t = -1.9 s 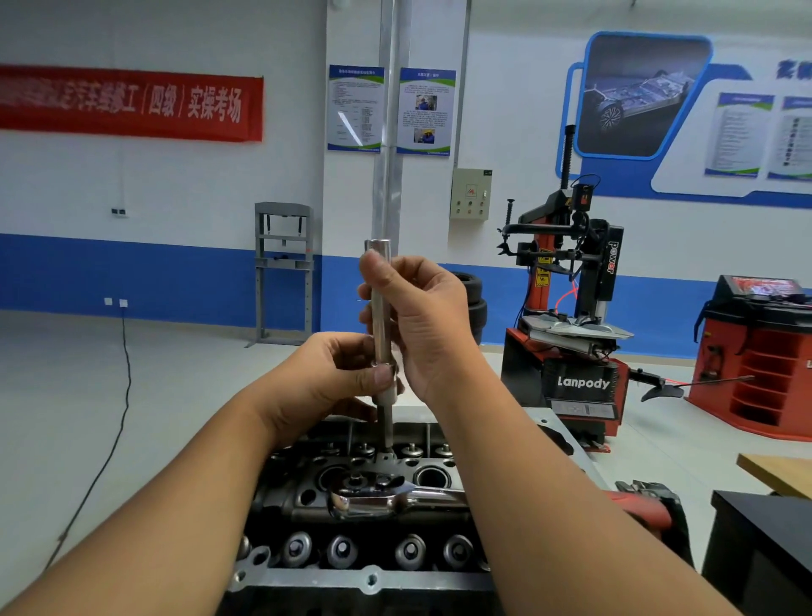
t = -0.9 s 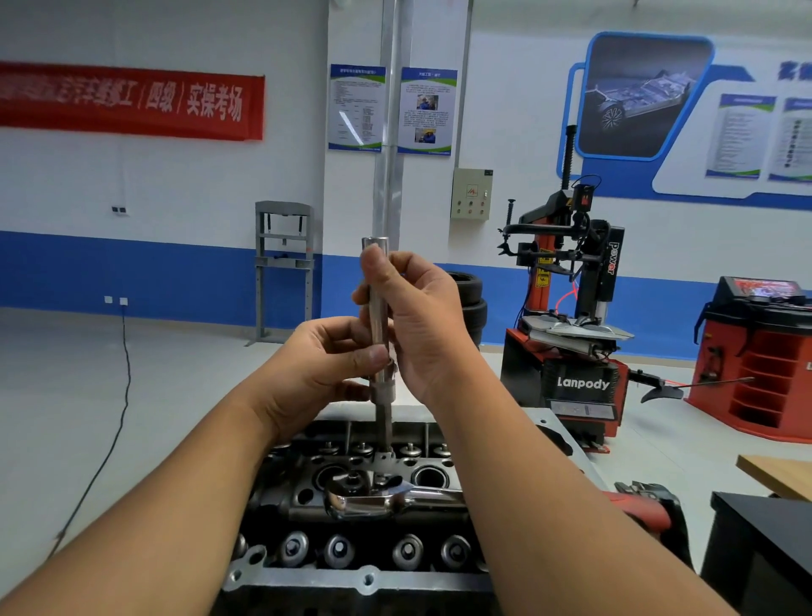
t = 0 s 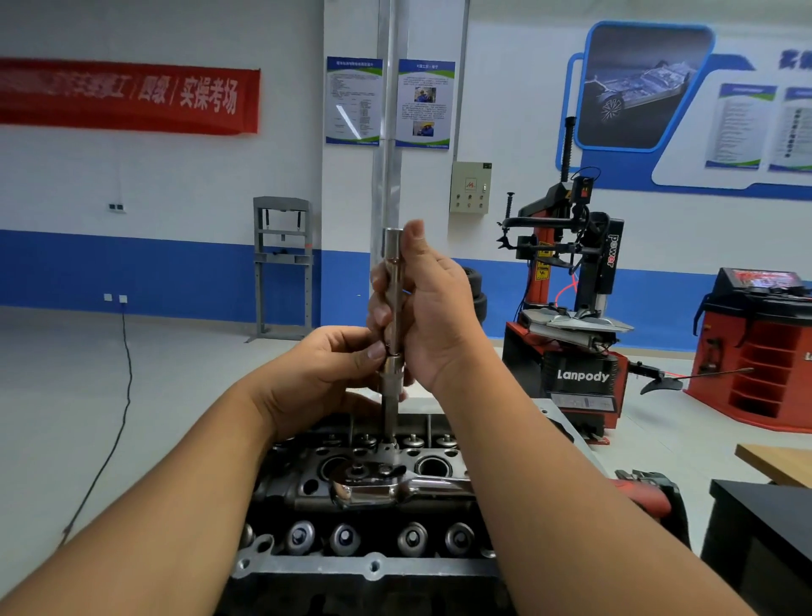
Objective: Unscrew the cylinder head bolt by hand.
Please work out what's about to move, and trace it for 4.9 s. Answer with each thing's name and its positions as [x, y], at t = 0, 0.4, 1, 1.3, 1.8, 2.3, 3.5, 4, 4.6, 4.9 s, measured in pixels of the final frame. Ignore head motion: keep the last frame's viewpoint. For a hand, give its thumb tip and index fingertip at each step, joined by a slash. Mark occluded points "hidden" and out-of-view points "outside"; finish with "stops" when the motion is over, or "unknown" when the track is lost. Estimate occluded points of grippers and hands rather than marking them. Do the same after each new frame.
left hand: [389, 356]/[408, 360] [395, 376]/[404, 351] [394, 377]/[410, 368] [398, 390]/[399, 368] [398, 377]/[400, 368] [394, 376]/[406, 365] [402, 381]/[403, 368] [399, 419]/[392, 397] [398, 371]/[400, 369] [398, 381]/[401, 362]
right hand: [401, 218]/[378, 265] [400, 223]/[392, 265] [388, 230]/[366, 267] [381, 231]/[379, 269] [370, 238]/[373, 273] [395, 225]/[377, 265] [388, 230]/[367, 260] [371, 244]/[373, 264] [370, 245]/[375, 254] [376, 238]/[368, 263]

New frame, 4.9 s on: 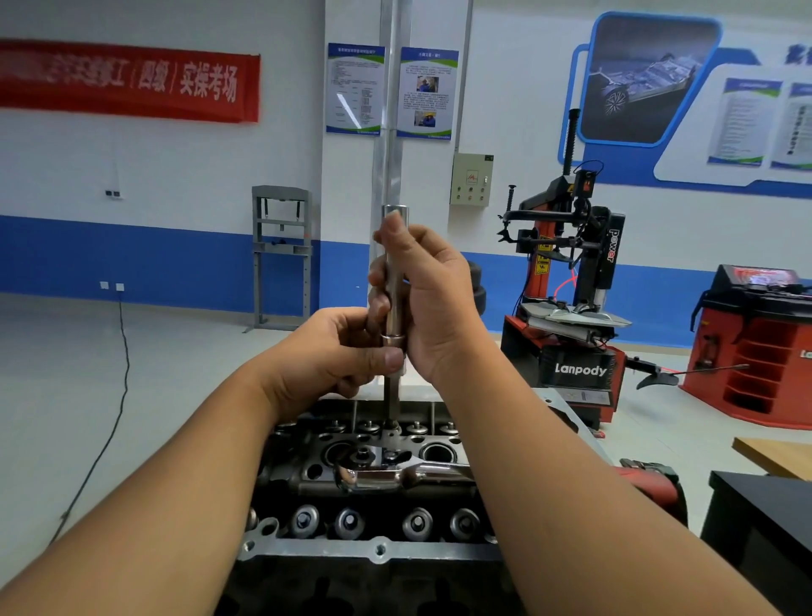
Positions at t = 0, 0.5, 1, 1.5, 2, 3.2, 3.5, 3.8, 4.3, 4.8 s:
left hand: [404, 368]/[406, 349] [402, 362]/[407, 348] [407, 362]/[406, 354] [402, 357]/[414, 355] [400, 358]/[410, 359] [405, 359]/[408, 357] [404, 370]/[399, 353] [395, 352]/[402, 352] [393, 394]/[403, 377] [399, 400]/[407, 374]
right hand: [384, 221]/[376, 248] [382, 222]/[389, 248] [383, 222]/[389, 253] [393, 214]/[384, 255] [381, 222]/[369, 260] [385, 220]/[384, 249] [381, 221]/[379, 248] [392, 220]/[369, 247] [385, 219]/[366, 252] [373, 229]/[390, 260]

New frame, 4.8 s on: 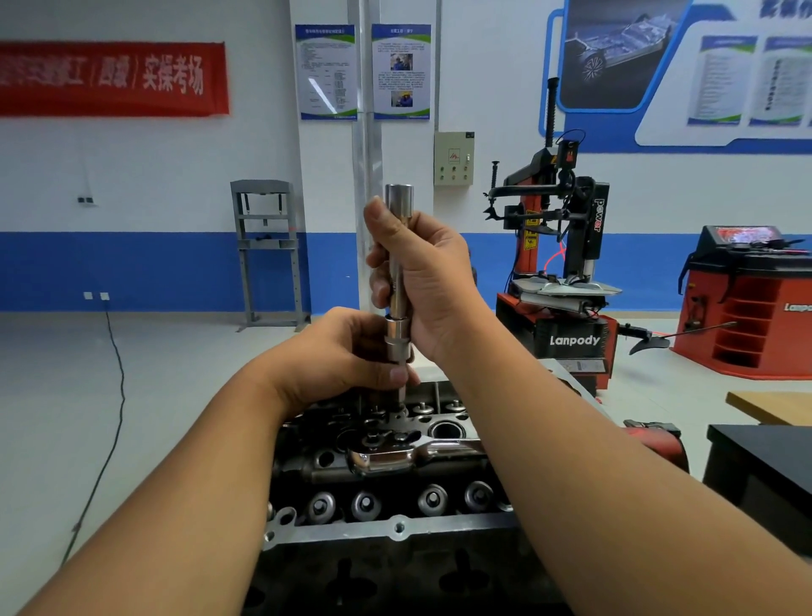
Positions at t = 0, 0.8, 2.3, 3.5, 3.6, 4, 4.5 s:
left hand: [403, 383]/[408, 356] [406, 339]/[407, 339] [399, 323]/[411, 324] [420, 345]/[400, 342] [423, 333]/[411, 314] [412, 324]/[418, 316] [396, 333]/[415, 328]
right hand: [363, 212]/[382, 242] [383, 198]/[374, 234] [383, 203]/[359, 243] [366, 185]/[370, 211] [357, 183]/[385, 222] [390, 205]/[366, 210] [373, 176]/[352, 214]

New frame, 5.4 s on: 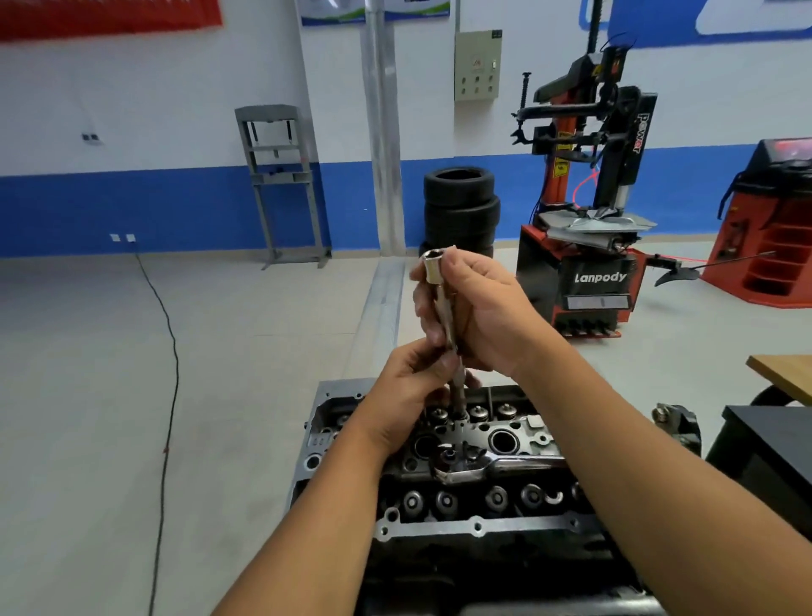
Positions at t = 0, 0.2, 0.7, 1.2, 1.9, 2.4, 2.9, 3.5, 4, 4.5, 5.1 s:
steel socket extension bar with bit socket: [449, 335] [452, 338] [467, 332] [457, 338] [459, 328] [465, 325] [465, 332] [460, 331] [464, 324] stops
left hand: [454, 352]/[466, 354] [478, 369]/[463, 357] [483, 365]/[464, 359] [473, 390]/[467, 360] [467, 371]/[485, 347] [462, 385]/[478, 356] [474, 393]/[481, 355] [478, 377]/[488, 345] [467, 368]/[470, 355] [469, 367]/[477, 341] [460, 359]/[481, 337]
right hand: [438, 249]/[415, 277] [444, 264]/[439, 273] [446, 303]/[450, 311] [444, 345]/[449, 344] [447, 343]/[442, 342] [453, 336]/[448, 337] [446, 346]/[447, 346] [446, 349]/[456, 343] [449, 340]/[454, 340] [446, 344]/[453, 341] [460, 336]/[452, 336]

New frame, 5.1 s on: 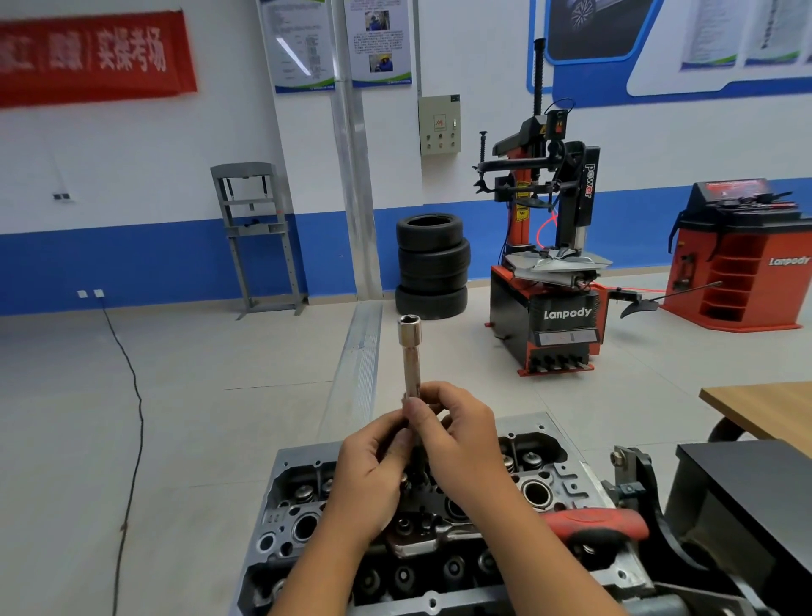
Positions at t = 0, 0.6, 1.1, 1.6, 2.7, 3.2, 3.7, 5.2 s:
left hand: [411, 423]/[429, 400] [422, 437]/[418, 419] [424, 433]/[426, 408] [422, 425]/[432, 402] [412, 431]/[423, 420] [419, 432]/[425, 410] [416, 428]/[433, 405] [423, 439]/[424, 411]
right hand: [408, 401]/[402, 401] [395, 410]/[408, 410] [391, 411]/[409, 412] [396, 411]/[408, 412] [393, 415]/[397, 398] [395, 415]/[405, 403] [405, 409]/[399, 400] [395, 414]/[410, 414]

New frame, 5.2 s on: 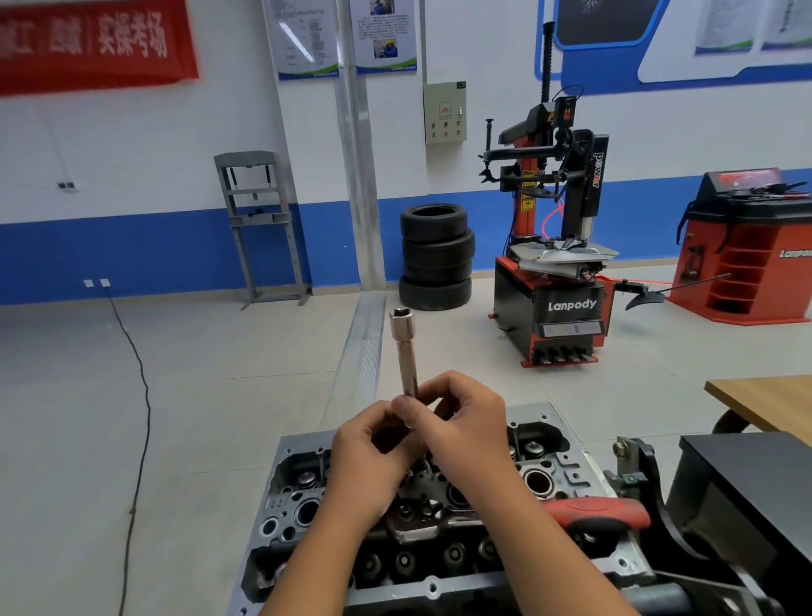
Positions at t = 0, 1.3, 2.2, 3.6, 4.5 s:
left hand: [425, 426]/[427, 399] [427, 440]/[437, 422] [427, 439]/[443, 415] [419, 437]/[437, 418] [423, 439]/[448, 415]
right hand: [397, 401]/[412, 401] [390, 415]/[405, 399] [395, 411]/[409, 403] [404, 406]/[393, 391] [401, 402]/[400, 395]

